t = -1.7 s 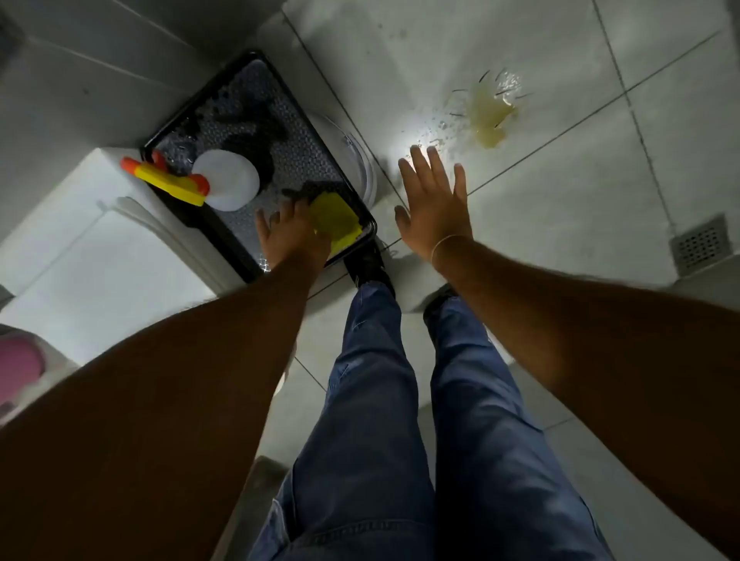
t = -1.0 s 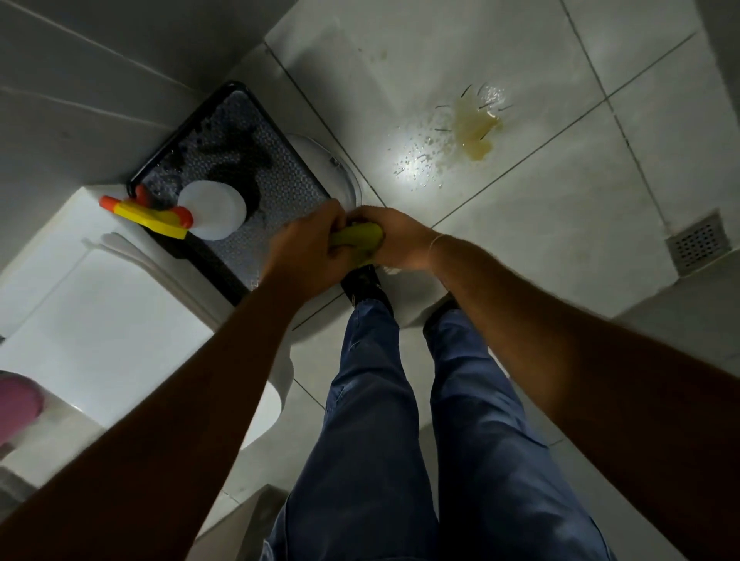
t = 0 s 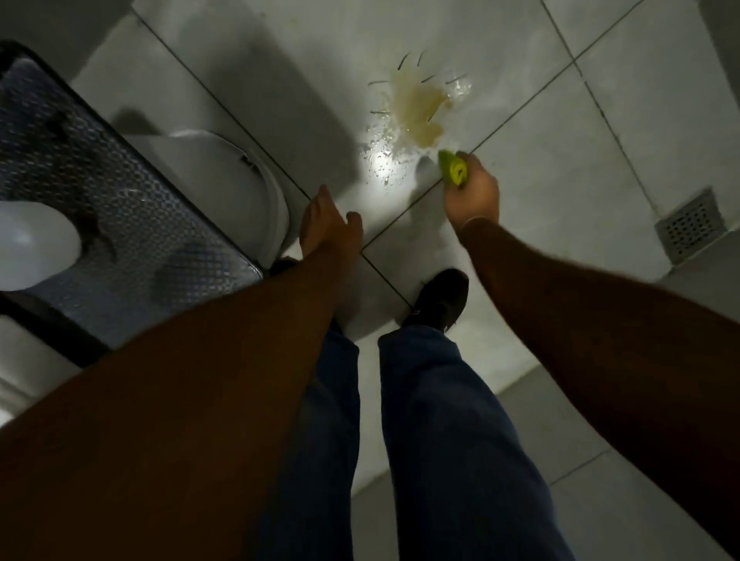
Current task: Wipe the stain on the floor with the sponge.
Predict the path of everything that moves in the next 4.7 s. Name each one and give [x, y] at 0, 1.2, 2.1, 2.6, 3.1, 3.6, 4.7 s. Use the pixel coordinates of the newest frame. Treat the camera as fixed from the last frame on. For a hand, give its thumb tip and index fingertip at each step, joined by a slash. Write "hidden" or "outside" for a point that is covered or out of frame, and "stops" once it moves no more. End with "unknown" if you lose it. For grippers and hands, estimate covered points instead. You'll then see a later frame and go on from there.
yellow sponge: [453, 169] [413, 160] [444, 124] [428, 163] [442, 102] [460, 85] [396, 121]
left hand: [351, 211]/[320, 184] [346, 207]/[334, 185] [344, 208]/[337, 183] [343, 199]/[332, 173] [346, 201]/[336, 180] [348, 205]/[335, 178] [339, 195]/[311, 166]
right hand: [456, 178]/[460, 155] [412, 180]/[407, 149] [444, 136]/[445, 111] [424, 182]/[424, 149] [438, 117]/[438, 92] [452, 102]/[455, 80] [395, 137]/[383, 105]

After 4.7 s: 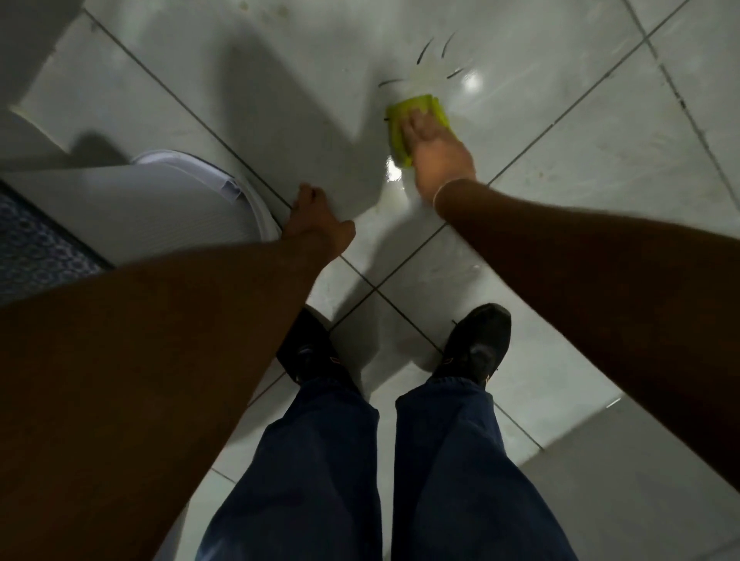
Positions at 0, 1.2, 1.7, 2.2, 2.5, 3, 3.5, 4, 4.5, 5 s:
yellow sponge: [417, 130] [406, 190] [372, 250] [496, 114] [450, 99] [449, 104] [403, 104] [401, 63] [454, 37] [492, 34]
left hand: [348, 224]/[313, 190] [327, 220]/[309, 186] [338, 222]/[310, 181] [349, 220]/[326, 178] [351, 218]/[333, 182] [353, 200]/[337, 169] [353, 195]/[341, 165] [348, 193]/[336, 160] [346, 195]/[335, 170] [350, 188]/[336, 162]
right hand: [417, 150]/[400, 111] [415, 193]/[401, 186] [381, 267]/[354, 257] [467, 144]/[496, 99] [452, 124]/[438, 90] [460, 135]/[439, 92] [420, 145]/[392, 98] [399, 92]/[389, 69] [438, 68]/[444, 46] [487, 48]/[492, 26]

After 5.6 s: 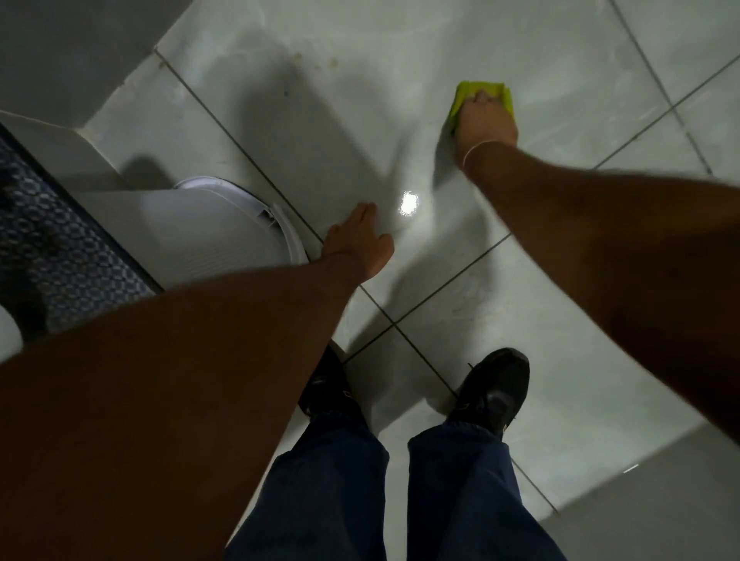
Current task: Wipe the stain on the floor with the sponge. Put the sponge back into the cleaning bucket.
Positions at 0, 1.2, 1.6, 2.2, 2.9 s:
yellow sponge: [482, 109] [447, 229] [530, 140] [480, 295] [23, 411]
left hand: [380, 236]/[369, 203] [369, 240]/[346, 213] [372, 240]/[352, 210] [441, 368]/[427, 277] outside
right hand: [474, 121]/[478, 101] [450, 245]/[431, 223] [517, 163]/[533, 122] [500, 344]/[481, 271] [47, 505]/outside

